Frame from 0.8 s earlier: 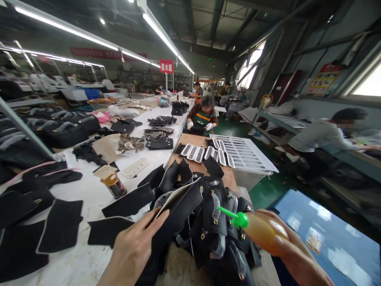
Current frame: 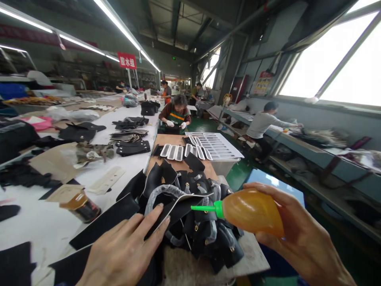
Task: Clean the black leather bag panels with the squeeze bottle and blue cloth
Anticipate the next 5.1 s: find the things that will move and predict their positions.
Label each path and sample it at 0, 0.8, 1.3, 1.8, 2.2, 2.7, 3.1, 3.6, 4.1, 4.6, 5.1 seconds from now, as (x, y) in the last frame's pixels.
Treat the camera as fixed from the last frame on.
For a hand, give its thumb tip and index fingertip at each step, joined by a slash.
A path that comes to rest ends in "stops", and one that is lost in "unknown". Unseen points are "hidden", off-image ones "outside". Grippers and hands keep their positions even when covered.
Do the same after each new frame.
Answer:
amber squeeze bottle with green nozzle: (249, 211) (234, 212) (238, 204) (232, 206) (226, 207) (233, 209) (233, 212) (224, 211) (214, 214) (207, 221) (251, 200)
black leather bag panel: (167, 226) (162, 214) (160, 215) (160, 213) (160, 214) (158, 218) (160, 219) (161, 218) (155, 218) (157, 215) (170, 237)
left hand: (140, 236)/(165, 220) (133, 226)/(158, 210) (136, 227)/(156, 216) (137, 230)/(159, 216) (135, 228)/(157, 216) (138, 229)/(158, 218) (133, 229)/(160, 221) (136, 228)/(160, 220) (127, 229)/(158, 216) (127, 222)/(155, 206) (147, 230)/(161, 215)
right hand: (254, 228)/(254, 189) (256, 208)/(238, 194) (247, 215)/(251, 176) unknown

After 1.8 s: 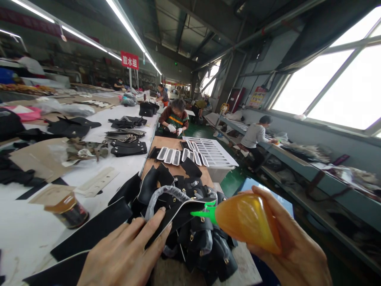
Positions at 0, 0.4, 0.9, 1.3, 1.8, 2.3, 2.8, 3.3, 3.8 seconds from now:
amber squeeze bottle with green nozzle: (245, 220) (241, 221) (249, 224) (248, 227) (239, 226) (229, 228) (221, 235) (263, 215) (224, 243)
black leather bag panel: (168, 224) (168, 225) (169, 229) (171, 231) (170, 229) (164, 229) (167, 226) (180, 251) outside
left hand: (145, 242)/(168, 227) (143, 239)/(166, 227) (149, 242)/(168, 230) (144, 242)/(169, 232) (146, 241)/(169, 231) (134, 241)/(166, 227) (135, 233)/(165, 216) (155, 242)/(171, 226) outside/(167, 274)

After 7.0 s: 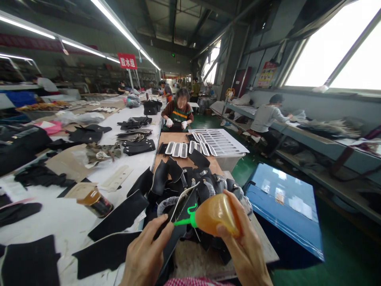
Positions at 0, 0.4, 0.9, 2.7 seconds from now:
amber squeeze bottle with green nozzle: (215, 215) (229, 213) (216, 209) (216, 198)
black leather bag panel: (177, 226) (179, 224) (181, 229) (188, 235)
left hand: (153, 232)/(171, 224) (151, 236)/(172, 227) (154, 240)/(175, 228) (164, 222)/(168, 223)
right hand: (220, 216)/(226, 192) (237, 214)/(239, 190) (218, 214)/(224, 188) (224, 196)/(223, 182)

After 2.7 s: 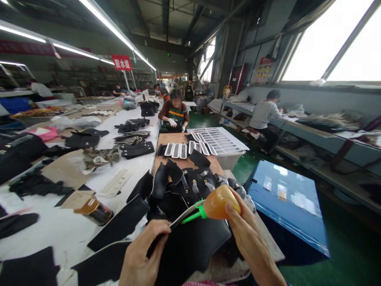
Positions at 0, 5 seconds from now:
black leather bag panel: (190, 249) outside
left hand: (165, 235)/(168, 236) outside
right hand: (228, 203)/(225, 186) (55, 285)/outside

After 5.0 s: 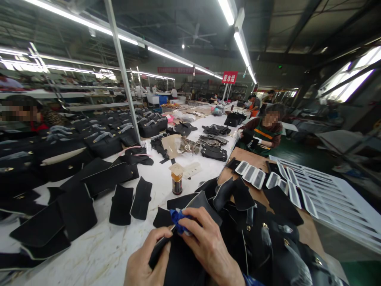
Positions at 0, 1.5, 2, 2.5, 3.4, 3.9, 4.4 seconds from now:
black leather bag panel: (186, 250) hidden hidden outside hidden hidden outside
blue cloth: (179, 220) (214, 246) (225, 255) outside (318, 265) (263, 248) (239, 261)
right hand: (185, 229)/(179, 224) (208, 263)/(216, 241) (221, 271)/(228, 250) outside (329, 256)/(303, 244) (265, 250)/(260, 237) (239, 260)/(237, 261)

